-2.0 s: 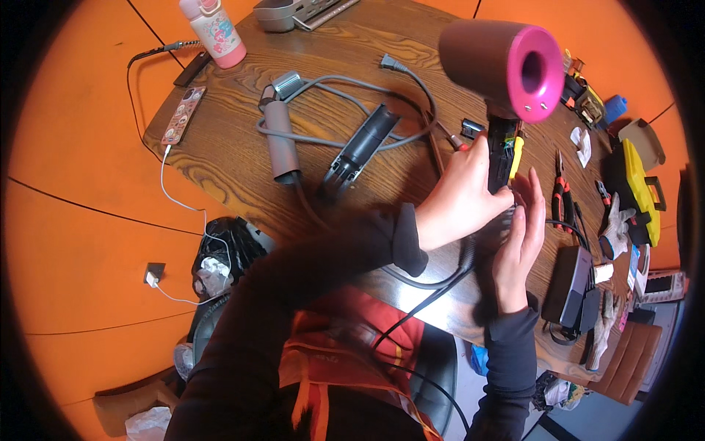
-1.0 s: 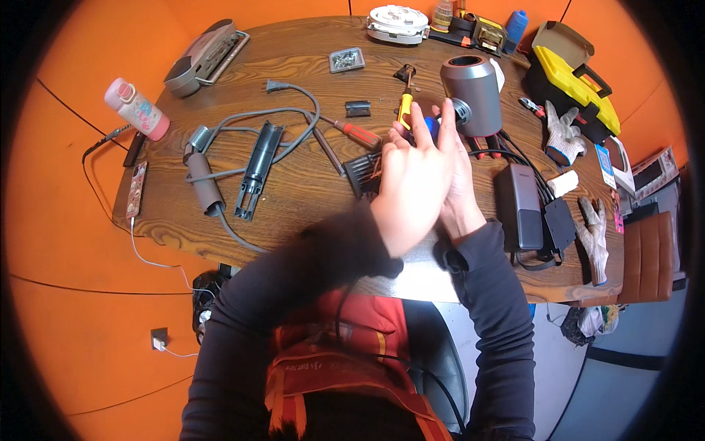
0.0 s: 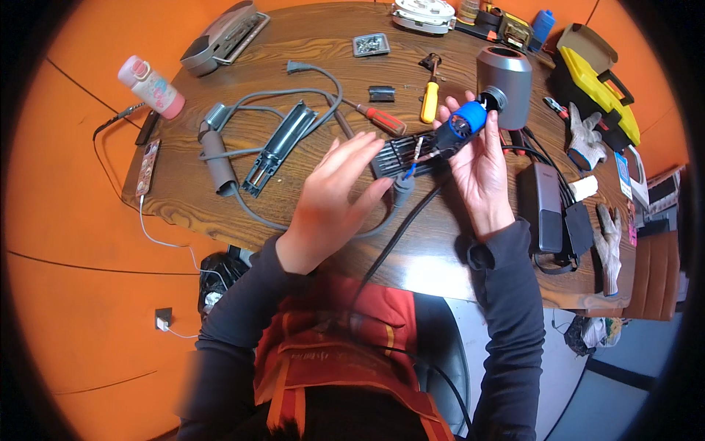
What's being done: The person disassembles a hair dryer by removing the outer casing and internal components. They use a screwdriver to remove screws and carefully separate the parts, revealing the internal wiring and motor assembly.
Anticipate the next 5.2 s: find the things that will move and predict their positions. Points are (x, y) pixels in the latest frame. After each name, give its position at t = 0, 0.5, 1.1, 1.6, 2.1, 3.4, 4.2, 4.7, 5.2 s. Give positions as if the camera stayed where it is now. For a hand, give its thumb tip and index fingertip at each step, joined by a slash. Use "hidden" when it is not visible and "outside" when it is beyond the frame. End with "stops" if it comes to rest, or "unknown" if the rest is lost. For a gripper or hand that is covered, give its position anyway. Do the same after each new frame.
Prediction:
gray and pink hair dryer: (490, 104) (483, 96) (455, 81) (452, 73) (375, 67) (221, 71) (224, 82) (231, 84) (243, 82)
left hand: (383, 178)/(377, 138) (449, 120)/(446, 102) (438, 138)/(446, 105) (437, 133)/(435, 88) (427, 96)/(400, 65) (232, 88)/(235, 56) (232, 98)/(245, 64) (232, 97)/(246, 73) (241, 99)/(263, 73)
right hand: (496, 113)/(469, 96) (466, 115)/(459, 102) (453, 123)/(456, 95) (433, 140)/(465, 87) (406, 138)/(451, 63) (331, 204)/(327, 190) (301, 176)/(293, 159) (289, 178)/(287, 166) (299, 169)/(297, 161)

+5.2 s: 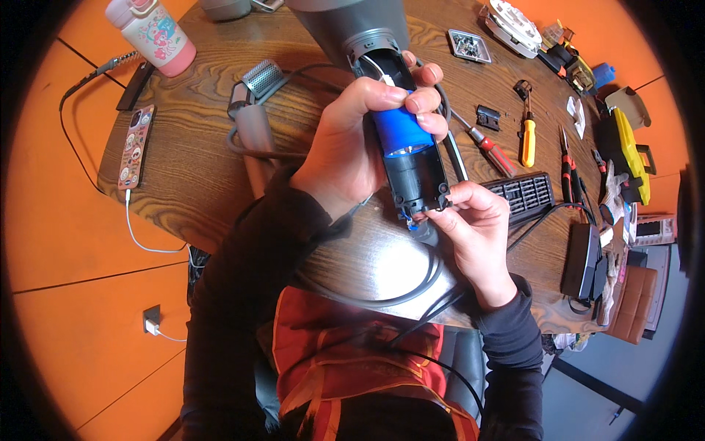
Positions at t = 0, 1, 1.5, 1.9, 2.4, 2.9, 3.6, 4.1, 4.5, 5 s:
gray and pink hair dryer: (374, 55) (381, 46) (357, 32) (392, 49) (391, 58) (394, 62) (403, 66) stops
black plastic handle half-shell: (377, 169) (377, 169) (369, 197) (534, 215) (532, 224) stops
left hand: (404, 97)/(420, 58) (427, 99)/(430, 57) (389, 80)/(406, 39) (402, 108)/(425, 67) (415, 103)/(428, 70) (418, 104)/(430, 70) (433, 118)/(439, 79) stops
right hand: (432, 212)/(430, 201) (436, 180)/(420, 159) (436, 178)/(421, 158) (534, 224)/(543, 195) unknown

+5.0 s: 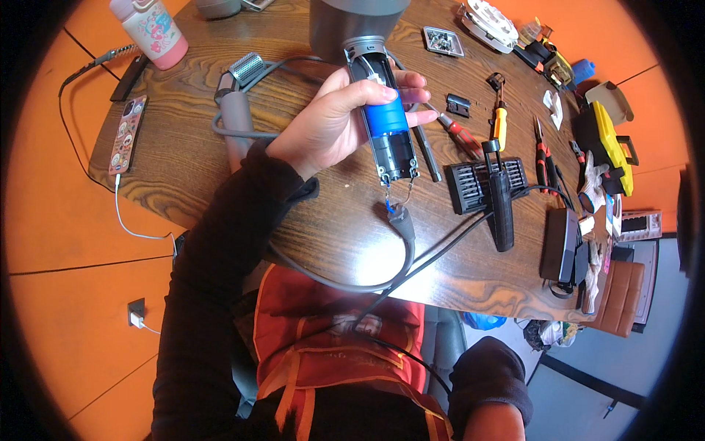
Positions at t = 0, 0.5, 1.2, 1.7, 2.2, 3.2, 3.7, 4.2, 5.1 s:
gray and pink hair dryer: (365, 53) (364, 54) (370, 58) (379, 58) (387, 67) (391, 67) (404, 76) (411, 76) (410, 87)
black plastic handle half-shell: (499, 198) (499, 198) (499, 200) (531, 224) (554, 275) (529, 266) (451, 172) (441, 175) (412, 167)
left hand: (391, 95)/(401, 65) (385, 92)/(399, 65) (387, 95)/(398, 74) (342, 38)/(409, 72) (427, 152)/(429, 80) (412, 111)/(425, 97) (430, 141)/(446, 104) (418, 157)/(448, 105) (439, 131)/(449, 99)

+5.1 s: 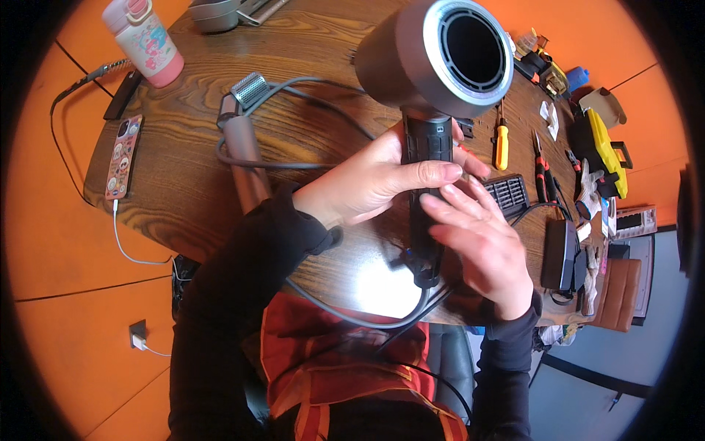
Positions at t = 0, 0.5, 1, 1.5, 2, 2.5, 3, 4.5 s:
gray and pink hair dryer: (427, 119) (411, 103) (416, 112) (465, 102) (458, 122) (430, 106) (451, 98) (379, 73)
black plastic handle half-shell: (427, 198) (426, 191) (424, 194) (477, 202) (480, 216) (463, 182) hidden hidden
left hand: (459, 168)/(463, 129) (440, 142)/(444, 121) (442, 169)/(439, 138) (458, 175)/(468, 117) (467, 210)/(485, 150) (455, 162)/(447, 121) (462, 181)/(455, 120) (413, 141)/(392, 99)
right hand: (457, 237)/(447, 226) (449, 195)/(423, 181) (434, 197)/(413, 182) (513, 198)/(427, 192) (522, 221)/(426, 233) (440, 217)/(432, 191) (452, 212)/(432, 190) (531, 180)/(504, 170)

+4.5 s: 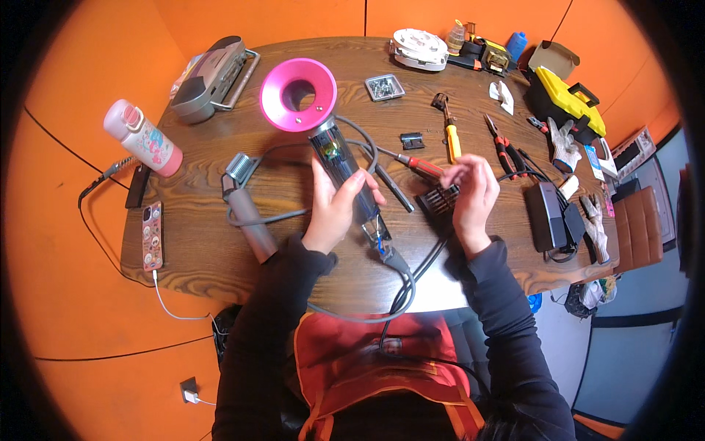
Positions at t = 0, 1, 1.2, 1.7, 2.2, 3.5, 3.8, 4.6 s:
gray and pink hair dryer: (321, 130) (345, 193) (370, 201) (335, 268) (338, 239) (330, 236) (310, 250) (289, 284)
yellow-handled screwdriver: (453, 139) (453, 139) (453, 139) (453, 139) (453, 139) (471, 123) (477, 102) (475, 114)
left hand: (360, 172)/(339, 144) (385, 253)/(358, 207) (398, 251)/(382, 222) (377, 304)/(356, 276) (380, 280)/(343, 242) (374, 276)/(344, 249) (363, 284)/(325, 256) (355, 301)/(299, 275)
right hand: (476, 163)/(452, 164) (421, 186)/(415, 190) (419, 177)/(415, 177) (433, 159)/(425, 162) (455, 100)/(454, 88) (468, 126)/(473, 112) (484, 96)/(479, 82) (473, 113)/(466, 98)

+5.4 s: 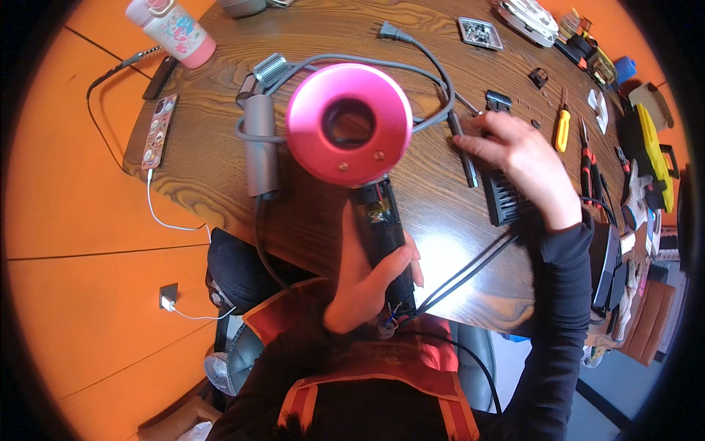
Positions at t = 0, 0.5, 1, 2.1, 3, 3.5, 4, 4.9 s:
gray and pink hair dryer: (368, 182) (355, 182) (344, 180) stops
slim dark gray precision screwdriver: (464, 152) (483, 153) (581, 109) (579, 111) (582, 111) (564, 101) stops
left hand: (405, 246)/(378, 194) (397, 247)/(376, 204) (384, 250)/(357, 196) stops
right hand: (492, 153)/(469, 137) (495, 152)/(485, 140) (587, 102)/(586, 106) (578, 102)/(586, 104) (579, 98)/(585, 105) (565, 94)/(569, 92) stops

